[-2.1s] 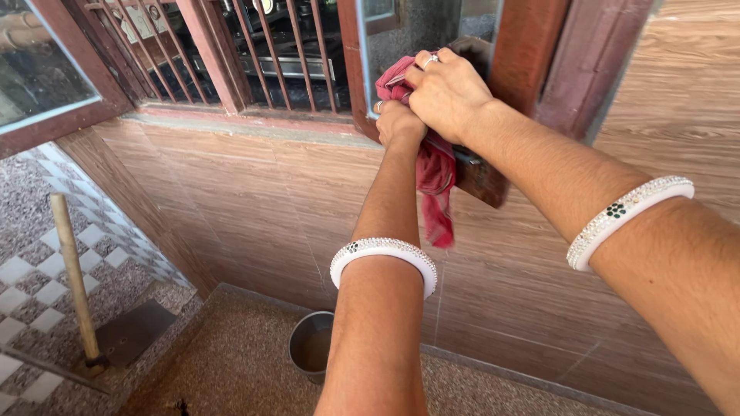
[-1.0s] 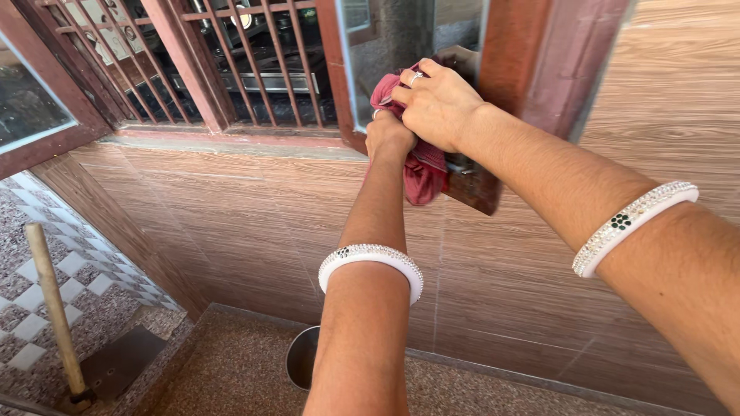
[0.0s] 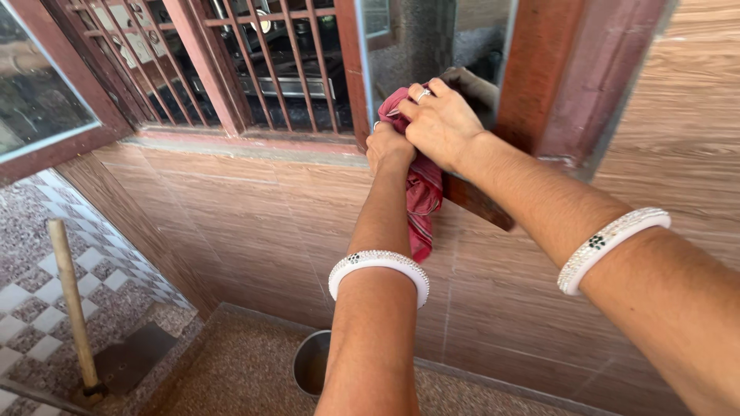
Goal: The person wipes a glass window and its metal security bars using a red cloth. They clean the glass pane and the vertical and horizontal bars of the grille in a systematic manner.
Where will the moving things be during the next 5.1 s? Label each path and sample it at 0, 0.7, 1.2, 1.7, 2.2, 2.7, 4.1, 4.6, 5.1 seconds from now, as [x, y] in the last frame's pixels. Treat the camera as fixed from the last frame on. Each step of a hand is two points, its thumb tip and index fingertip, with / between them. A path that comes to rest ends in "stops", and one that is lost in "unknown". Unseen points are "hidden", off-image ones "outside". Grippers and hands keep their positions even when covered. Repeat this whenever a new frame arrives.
red cloth: [421, 173] [370, 125] [437, 101] [464, 115] [398, 99] [322, 116] hidden outside outside
wood-framed glass window shutter: [445, 58] [453, 47] [449, 18] [435, 54] [439, 67] [413, 87] outside stops
left hand: [406, 131]/[390, 130] [365, 82]/[347, 87] [424, 58]/[405, 38] [447, 81]/[426, 58] [381, 69]/[377, 44] [310, 83]/[299, 50] unknown
right hand: [430, 139]/[429, 135] [376, 93]/[374, 86] [468, 68]/[468, 51] [501, 78]/[491, 43] [427, 72]/[428, 40] [342, 70]/[344, 54] unknown

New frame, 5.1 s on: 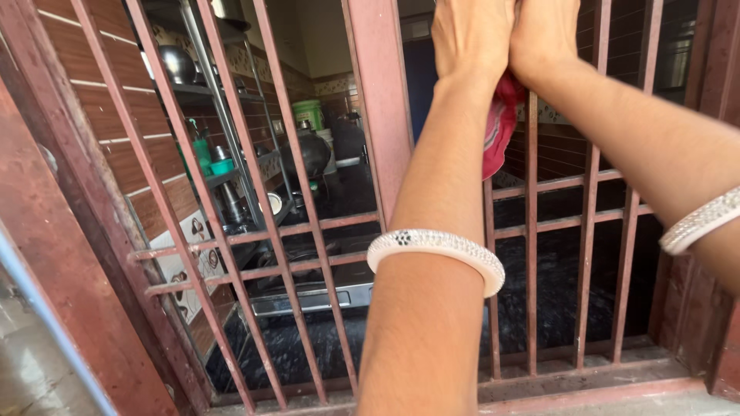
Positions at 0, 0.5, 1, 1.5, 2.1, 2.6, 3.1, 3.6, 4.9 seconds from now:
red cloth: [503, 98] [543, 20] outside outside outside outside outside outside outside
left hand: outside [522, 30]/outside [571, 13]/outside outside outside outside outside outside outside
right hand: outside/[520, 7] [531, 53]/[562, 25] [599, 48]/outside outside outside outside outside outside unknown

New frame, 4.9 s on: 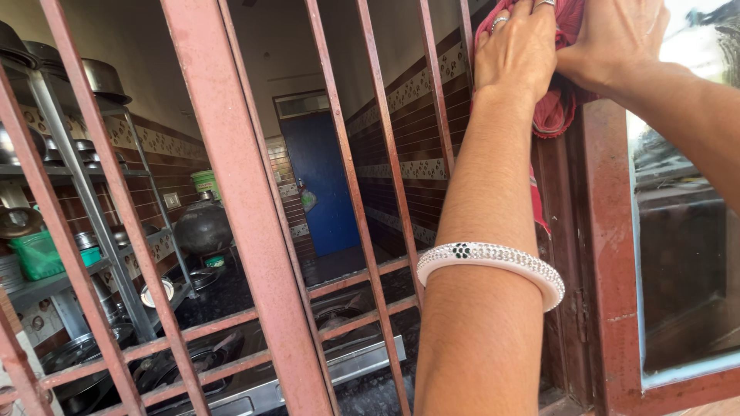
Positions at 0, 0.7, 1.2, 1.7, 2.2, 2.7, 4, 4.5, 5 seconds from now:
red cloth: [557, 75] [560, 79] [559, 84] [566, 67] [563, 53] [563, 53] [569, 51] [474, 83] [435, 37]
wood-framed glass window shutter: hidden [693, 184] [684, 178] [698, 170] [684, 169] stops
left hand: [538, 36]/[543, 11] [544, 35]/[542, 5] [563, 22]/[540, 3] [574, 14]/outside [548, 73]/[545, 11] [555, 60]/[588, 1] [563, 61]/[584, 9] [445, 70]/[458, 4] [394, 21]/outside

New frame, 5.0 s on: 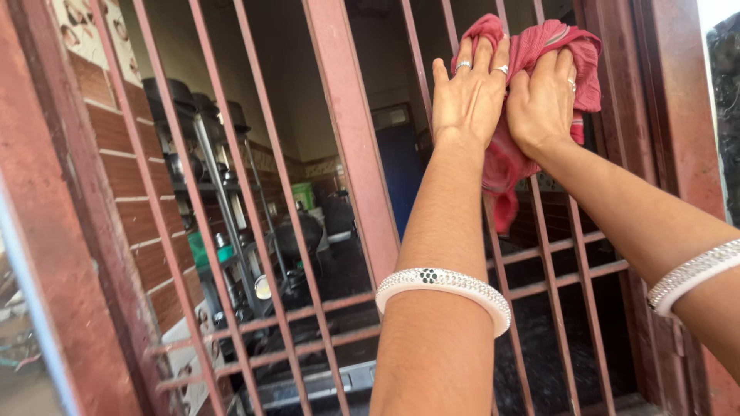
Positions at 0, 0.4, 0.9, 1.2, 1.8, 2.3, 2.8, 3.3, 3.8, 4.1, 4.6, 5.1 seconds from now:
red cloth: [520, 92] [527, 63] [488, 2] outside [485, 37] [508, 22] outside outside outside outside outside outside
left hand: [485, 84]/[502, 35] [488, 50]/[499, 5] outside outside outside outside outside outside outside outside outside outside
right hand: [519, 77]/[534, 66] [514, 44]/[532, 31] outside outside outside [451, 45]/[488, 4] outside outside outside outside outside [415, 0]/outside

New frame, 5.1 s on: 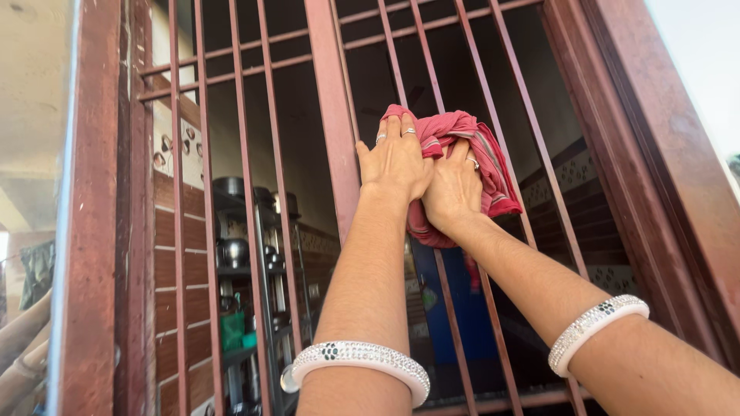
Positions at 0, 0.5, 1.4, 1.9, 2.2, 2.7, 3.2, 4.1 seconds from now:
red cloth: [451, 162] [438, 88] [423, 101] [440, 135] [450, 164] [465, 211] [485, 223] [463, 156]
left hand: [428, 157]/[402, 113] [413, 77]/[389, 52] [416, 81]/[375, 74] [435, 126]/[389, 119] [447, 158]/[403, 150] [459, 210]/[420, 200] [461, 215]/[431, 197] [431, 136]/[405, 122]
right hand: [422, 176]/[435, 159] [426, 97]/[430, 64] [419, 89]/[429, 67] [434, 134]/[442, 112] [448, 168]/[458, 145] [465, 222]/[471, 196] [473, 237]/[474, 204] [445, 160]/[451, 130]

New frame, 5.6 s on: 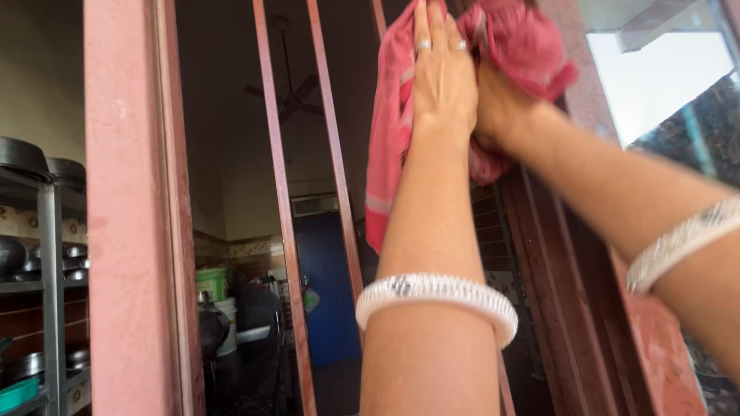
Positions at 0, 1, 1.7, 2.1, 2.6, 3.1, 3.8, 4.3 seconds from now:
red cloth: [462, 81] [495, 132] [534, 220] [463, 177] [460, 164] [474, 185] [520, 257] [520, 216]
left hand: [455, 70]/[445, 18] [480, 145]/[469, 118] [490, 168]/[493, 144] [436, 96]/[437, 53] [436, 89]/[395, 82] [450, 110]/[421, 115] [487, 203]/[446, 186] [519, 60]/[514, 101]
right hand: [463, 104]/[454, 72] [485, 162]/[470, 134] [530, 173]/[546, 147] [461, 109]/[490, 85] [442, 81]/[456, 93] [458, 103]/[467, 122] [511, 222]/[532, 211] [557, 132]/[546, 79]

